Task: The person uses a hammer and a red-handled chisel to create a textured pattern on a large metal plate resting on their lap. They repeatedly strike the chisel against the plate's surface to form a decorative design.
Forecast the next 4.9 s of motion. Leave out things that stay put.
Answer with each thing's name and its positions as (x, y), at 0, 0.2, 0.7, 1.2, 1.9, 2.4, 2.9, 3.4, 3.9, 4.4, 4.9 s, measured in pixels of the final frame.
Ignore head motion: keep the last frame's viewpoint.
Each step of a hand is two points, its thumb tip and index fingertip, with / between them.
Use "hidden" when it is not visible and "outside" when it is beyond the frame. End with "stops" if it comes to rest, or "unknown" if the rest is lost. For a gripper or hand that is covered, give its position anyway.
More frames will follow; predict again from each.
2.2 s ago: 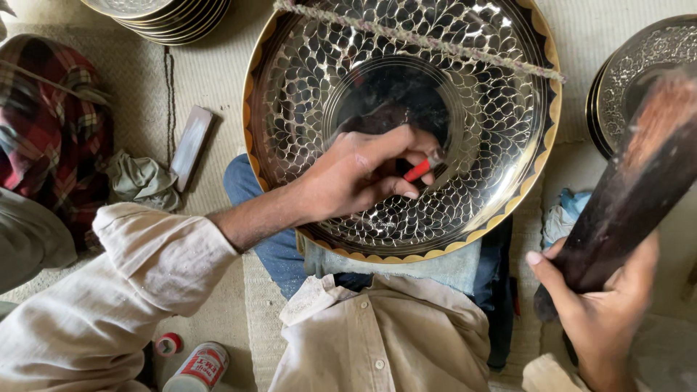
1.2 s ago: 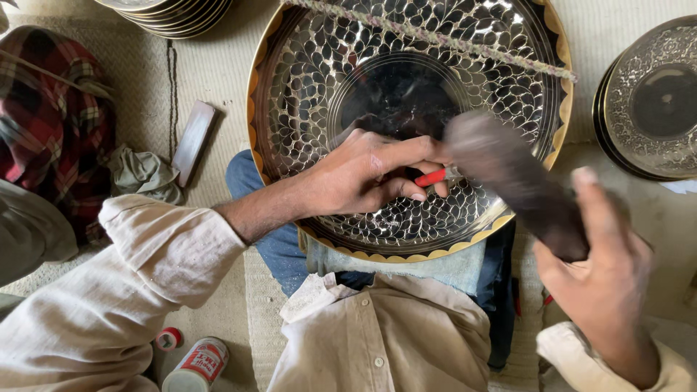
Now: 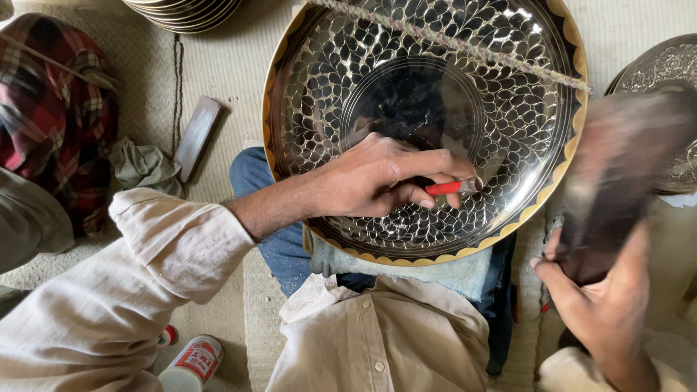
dark wooden hammer stick: (610, 191) (598, 195) (560, 214) (538, 217) (629, 221) (534, 201) (599, 195) (582, 200) (522, 204) (572, 192) (605, 186)
right hand: (546, 258)/(618, 192) (538, 259)/(600, 197) (532, 263)/(589, 205) (544, 261)/(587, 209) (553, 257)/(662, 231) (538, 251)/(593, 196) (540, 248)/(610, 187) (537, 248)/(588, 205) (541, 248)/(563, 192) (526, 245)/(576, 183) (533, 241)/(615, 177)

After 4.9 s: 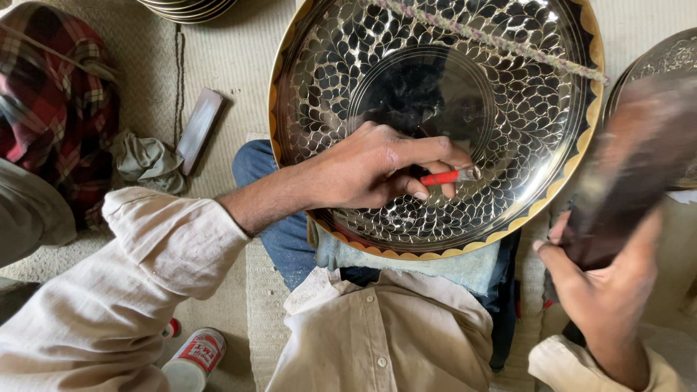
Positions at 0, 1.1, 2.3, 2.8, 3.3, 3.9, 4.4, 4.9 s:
red-handled chisel: (448, 176) (447, 175) (445, 176) (447, 173) (443, 179) (425, 173) (428, 186) (424, 182)
dark wooden hammer stick: (621, 180) (587, 186) (530, 191) (620, 178) (526, 197) (625, 266) (614, 204) (567, 171)
left hand: (416, 186)/(468, 159) (414, 186)/(464, 159) (419, 187)/(463, 163) (416, 185)/(466, 156) (406, 187)/(465, 165) (413, 194)/(438, 164) (415, 202)/(436, 160) (413, 199)/(427, 162)
right hand: (543, 237)/(632, 170) (542, 237)/(592, 182) (552, 238)/(578, 176) (547, 239)/(610, 175) (553, 242)/(574, 188) (547, 251)/(638, 235) (539, 253)/(573, 232) (541, 233)/(588, 171)

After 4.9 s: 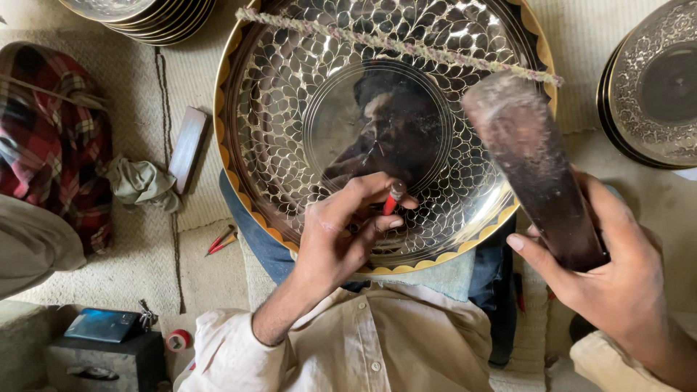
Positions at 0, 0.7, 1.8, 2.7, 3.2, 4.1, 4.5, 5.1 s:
red-handled chisel: (392, 199) (389, 199) (394, 202) (398, 201) (399, 201) (400, 209) stops
dark wooden hammer stick: (539, 174) (514, 152) (471, 189) (505, 163) (558, 130) (485, 196) (490, 206) (583, 177)
left hand: (385, 217)/(392, 181) (380, 214)/(390, 179) (378, 216)/(398, 191) (379, 219)/(396, 181) (383, 219)/(401, 181) (387, 226)/(402, 185) (385, 231)/(405, 189) (385, 234)/(403, 192)
right hand: (518, 240)/(560, 173) (536, 226)/(558, 130) (535, 236)/(507, 151) (546, 228)/(552, 135) (541, 233)/(545, 151) (544, 247)/(521, 173) (548, 258)/(525, 179) (572, 242)/(618, 189)

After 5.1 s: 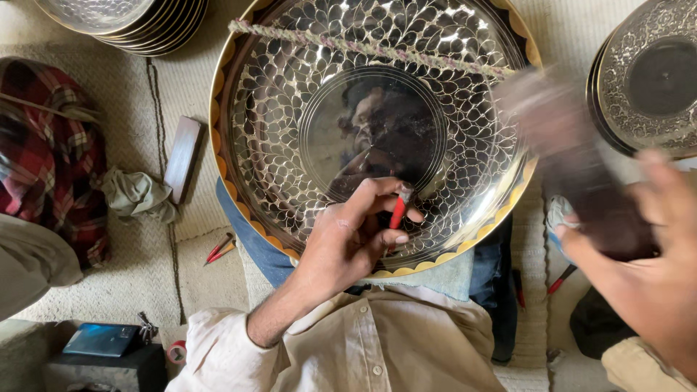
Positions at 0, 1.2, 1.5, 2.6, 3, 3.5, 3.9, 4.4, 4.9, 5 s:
dark wooden hammer stick: (577, 169) (506, 173) (497, 178) (520, 182) (507, 196) (512, 203) (515, 201) (541, 181) (492, 186) (492, 181)
left hand: (383, 233)/(400, 191) (387, 234)/(399, 189) (399, 235)/(401, 189) (401, 236)/(410, 190) (394, 238)/(410, 190) (381, 242)/(415, 188) (381, 243)/(416, 191) (396, 227)/(395, 180) stops
right hand: (569, 234)/(612, 179) (555, 241)/(541, 135) (551, 247)/(539, 158) (547, 255)/(553, 153) (546, 260)/(547, 174) (543, 265)/(546, 173) (548, 261)/(551, 169) (532, 248)/(576, 166) (531, 236)/(529, 166) (539, 234)/(533, 150)

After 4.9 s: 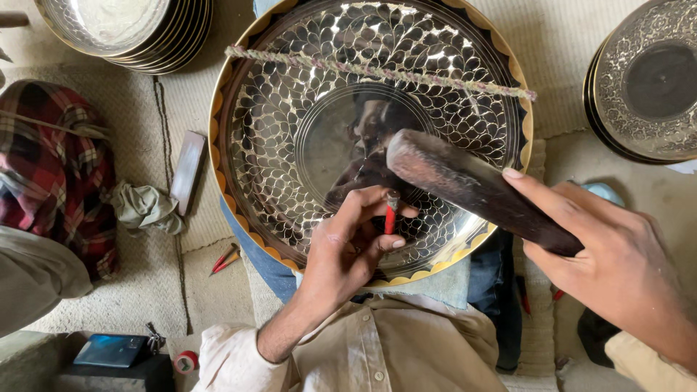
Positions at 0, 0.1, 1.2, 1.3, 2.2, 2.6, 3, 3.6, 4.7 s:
red-handled chisel: (391, 216) (389, 215) (392, 215) (392, 214) (396, 215) (397, 216) (399, 215) (400, 216) (406, 206)
dark wooden hammer stick: (485, 193) (484, 187) (476, 194) (501, 148) (490, 174) (491, 177) (505, 163) (489, 183) (590, 204)
left hand: (386, 236)/(389, 191) (387, 237)/(388, 192) (394, 235)/(390, 190) (393, 236)/(388, 193) (393, 237)/(394, 193) (392, 237)/(394, 193) (396, 237)/(399, 195) (397, 238)/(402, 194) (394, 233)/(410, 187)
right hand: (525, 241)/(520, 172) (533, 239)/(522, 157) (547, 238)/(501, 161) (540, 225)/(530, 124) (540, 246)/(513, 159) (541, 244)/(510, 156) (548, 246)/(514, 158) (541, 236)/(525, 150) (498, 249)/(545, 221)

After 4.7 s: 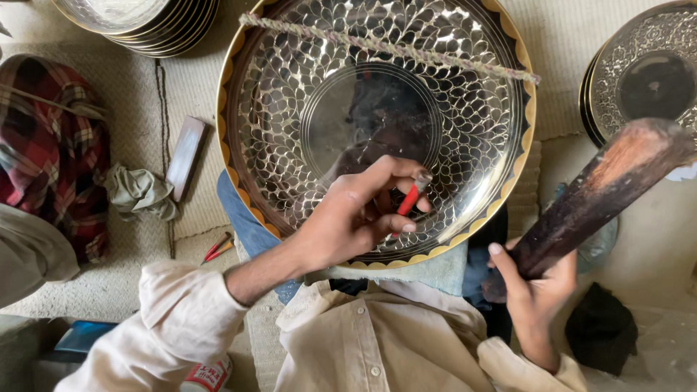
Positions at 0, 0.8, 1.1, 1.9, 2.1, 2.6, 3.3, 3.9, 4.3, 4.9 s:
red-handled chisel: (413, 196) (421, 207) (419, 206) (428, 209) (429, 209) (425, 211) (429, 212) (434, 211) (433, 213) (429, 213)
dark wooden hammer stick: (588, 207) (566, 198) (486, 196) (501, 200) (539, 177) (476, 197) (483, 197) (607, 158) (574, 178) (618, 224)
left hand: (399, 221)/(418, 178) (406, 227)/(434, 189) (398, 223)/(431, 187) (410, 224)/(446, 190) (405, 223)/(443, 190) (407, 224)/(448, 188) (406, 226)/(444, 195) (416, 227)/(448, 192) (419, 230)/(450, 193) (421, 230)/(445, 194)
right hand: (497, 249)/(543, 223) (539, 245)/(562, 221) (519, 247)/(530, 183) (531, 247)/(552, 213) (520, 238)/(559, 170) (525, 235)/(547, 183) (526, 242)/(552, 190) (526, 244)/(561, 191) (536, 252)/(570, 185) (551, 240)/(611, 196)

